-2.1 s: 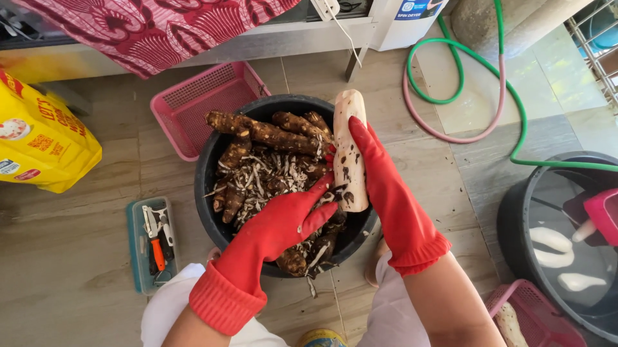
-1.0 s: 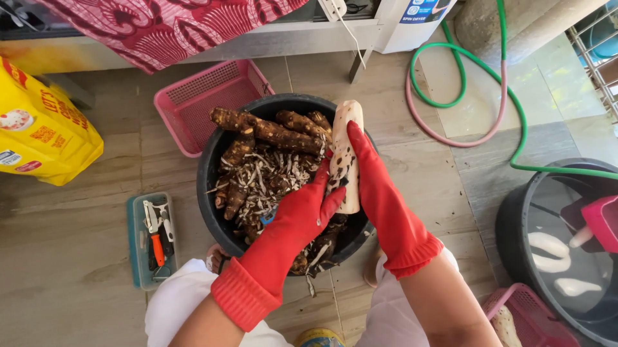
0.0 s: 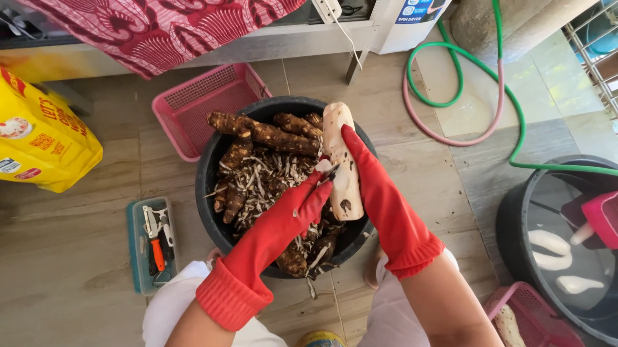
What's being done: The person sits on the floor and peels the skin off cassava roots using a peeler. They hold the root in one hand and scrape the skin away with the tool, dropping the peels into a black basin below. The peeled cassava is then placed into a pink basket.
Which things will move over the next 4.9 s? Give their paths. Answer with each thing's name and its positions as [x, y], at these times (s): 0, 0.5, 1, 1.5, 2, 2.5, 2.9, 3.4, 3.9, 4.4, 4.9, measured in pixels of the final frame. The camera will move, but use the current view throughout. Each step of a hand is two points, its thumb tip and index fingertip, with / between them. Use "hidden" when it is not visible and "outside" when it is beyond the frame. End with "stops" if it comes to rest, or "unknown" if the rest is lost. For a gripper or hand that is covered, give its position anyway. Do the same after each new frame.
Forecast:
peeled white cassava root: [342, 161] [342, 160] [340, 160] [341, 162] [335, 167] [340, 162] [335, 162] [360, 145] stops
yellow-handled peeler: [323, 179] [313, 193] [325, 188] [321, 182] [320, 178] [322, 184] [301, 219] [333, 213] [331, 207] [330, 206] [328, 198]
left hand: [328, 184]/[326, 173] [325, 173]/[323, 167] [340, 196]/[323, 160] [329, 175]/[329, 160] [332, 175]/[316, 155] [334, 193]/[323, 172] [320, 169]/[323, 173] [348, 218]/[340, 180] [348, 208]/[332, 173] [342, 214]/[341, 182] [345, 205]/[340, 177]
right hand: [353, 129]/[326, 150] [352, 127]/[324, 149] [338, 131]/[345, 116] [339, 134]/[341, 124] [332, 140]/[324, 149] [331, 132]/[337, 118] [330, 132]/[329, 124] [373, 111]/[348, 129] [370, 120]/[344, 139] stops

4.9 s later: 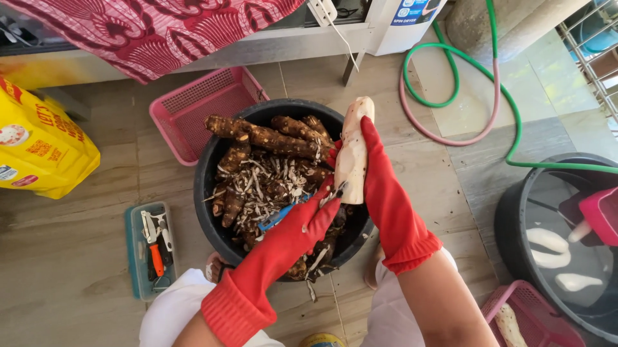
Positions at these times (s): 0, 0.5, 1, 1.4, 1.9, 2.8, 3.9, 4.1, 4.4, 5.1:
peeled white cassava root: [353, 150] [350, 152] [355, 149] [352, 152] [342, 152] [332, 157] [344, 149] [353, 147] [363, 142] [372, 146]
yellow-handled peeler: [325, 200] [321, 208] [326, 196] [326, 204] [318, 198] [322, 195] [281, 223] [306, 196] [313, 192] [298, 234]
left hand: [341, 207]/[336, 180] [328, 212]/[330, 192] [333, 205]/[330, 182] [336, 210]/[334, 172] [327, 194]/[322, 174] [333, 199]/[320, 174] [290, 164]/[299, 164] [322, 187]/[314, 167] [326, 199]/[314, 160] [323, 181]/[310, 161]
right hand: [368, 122]/[340, 142] [362, 120]/[335, 142] [370, 123]/[341, 139] [366, 123]/[336, 144] [348, 128]/[326, 147] [326, 142]/[332, 134] [351, 131]/[335, 140] [359, 132]/[349, 138] [352, 133]/[376, 130] [355, 136]/[382, 122]

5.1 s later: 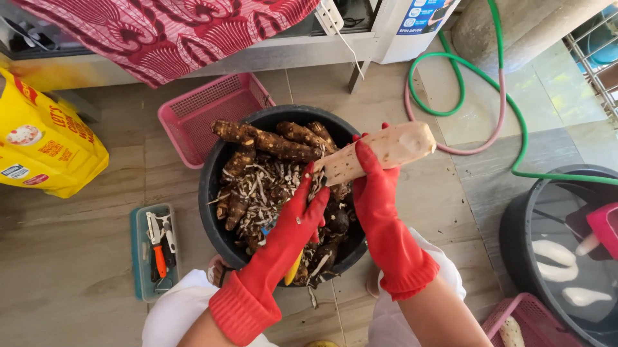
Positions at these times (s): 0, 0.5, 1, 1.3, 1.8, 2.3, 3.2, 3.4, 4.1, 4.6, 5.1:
peeled white cassava root: [377, 154] [369, 158] [357, 164] [357, 163] [333, 163] [318, 165] [370, 155] [375, 158] [505, 203] outside hidden
yellow-handled peeler: [301, 241] [302, 223] [300, 242] [295, 235] [298, 178] [263, 216] [289, 220] [286, 212] [282, 224] [259, 243] [258, 248]
left hand: [327, 188]/[315, 168] [320, 185]/[313, 160] [330, 190]/[329, 163] [315, 182]/[318, 160] [314, 179]/[298, 141] [267, 156]/[274, 149] [285, 190]/[288, 194] [284, 183]/[292, 188] [288, 192]/[295, 190] [260, 210]/[270, 208] [255, 224]/[251, 218]
right hand: [360, 144]/[387, 131] [385, 141]/[363, 145] [376, 144]/[350, 151] [376, 140]/[350, 151] [311, 176]/[331, 148] [301, 186]/[320, 141] [389, 146]/[352, 140] [402, 141]/[348, 130] [521, 202]/[486, 186] outside/[492, 346] [509, 309]/[510, 301]

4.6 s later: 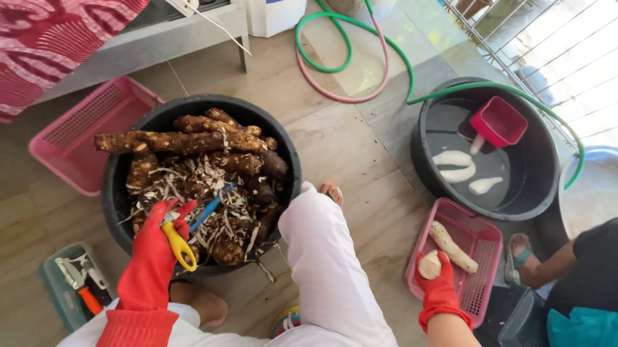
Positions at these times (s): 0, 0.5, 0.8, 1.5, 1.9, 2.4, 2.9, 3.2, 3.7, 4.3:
yellow-handled peeler: [174, 236] [182, 244] [154, 229] [151, 203] [102, 181] [70, 167] [113, 174] [160, 180] [199, 205] [187, 201]
long brown unpeeled cassava root: [182, 143] [182, 143] [182, 143] [182, 143] [180, 142] [175, 142] [191, 153] [216, 190] [228, 181] [221, 179]
left hand: [162, 204]/[175, 200] [169, 221]/[165, 219] [151, 202]/[162, 201] [154, 198]/[145, 179] [111, 175]/[98, 159] [86, 165]/[64, 153] [120, 180]/[110, 171] [160, 191]/[160, 185] [199, 200]/[200, 201] [191, 198]/[182, 197]
right hand: [443, 252]/[425, 251] [428, 216]/[428, 209] [351, 103]/[355, 92] [254, 210]/[261, 196] [234, 149]/[247, 128] [207, 156]/[202, 134] [197, 167]/[204, 178] [236, 202]/[218, 218] [251, 194]/[251, 199] [233, 184]/[240, 186]

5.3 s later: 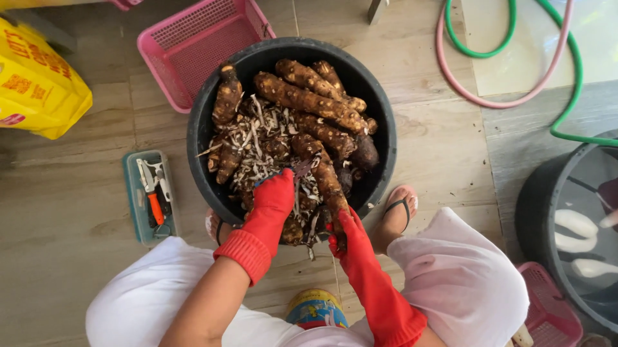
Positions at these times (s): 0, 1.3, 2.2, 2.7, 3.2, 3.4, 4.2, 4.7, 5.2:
yellow-handled peeler: [293, 172] [274, 158] [301, 188] [302, 185] [296, 194] [291, 176] [289, 177] [282, 166] [294, 191]
long brown unpeeled cassava root: [326, 183] [323, 181] [324, 188] [323, 196] [320, 194] [318, 201] [318, 190] stops
left hand: [284, 184]/[284, 178] [280, 164]/[273, 160] [302, 199]/[295, 195] [299, 203]/[295, 194] [284, 204]/[284, 196] [280, 186]/[279, 180] [273, 187]/[276, 181] [290, 164]/[274, 164] [297, 196]/[289, 187]
right hand: [341, 211]/[344, 206] [322, 216]/[339, 199] [327, 209]/[326, 202] [312, 219]/[328, 195] [317, 226]/[334, 195] [316, 230]/[332, 196] [319, 229]/[334, 192] [311, 211]/[319, 204] [309, 232]/[326, 204]

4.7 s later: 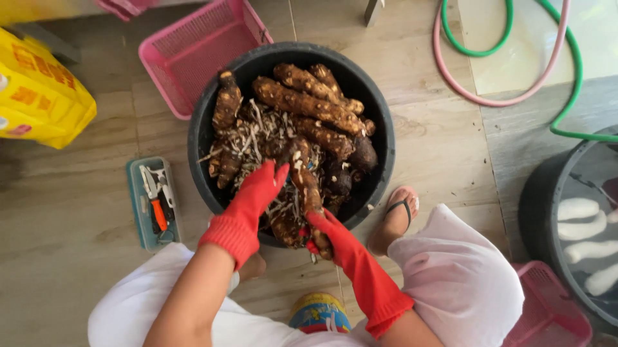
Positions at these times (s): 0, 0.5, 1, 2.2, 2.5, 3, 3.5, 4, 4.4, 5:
yellow-handled peeler: [280, 164] [292, 188] [293, 184] [292, 190] [289, 162] [293, 181] [288, 155] [281, 185] [263, 219] [232, 161]
long brown unpeeled cassava root: [309, 193] [308, 186] [309, 189] [308, 188] [310, 189] [314, 189] [316, 189] [316, 193] [289, 207] [286, 151]
left hand: [287, 162]/[272, 163] [295, 193]/[288, 184] [298, 187]/[288, 183] [294, 191]/[291, 182] [296, 167]/[287, 160] [294, 183]/[292, 173] [291, 161]/[283, 154] [277, 161]/[283, 172] [266, 174]/[284, 178] [246, 160]/[248, 134]
right hand: [308, 208]/[317, 201] [307, 228]/[324, 201] [307, 228]/[325, 200] [302, 235]/[319, 206] [302, 233]/[319, 207] [311, 228]/[321, 205] [320, 221]/[322, 206] [323, 222]/[319, 209] [302, 283]/[295, 235] [261, 203]/[266, 153]

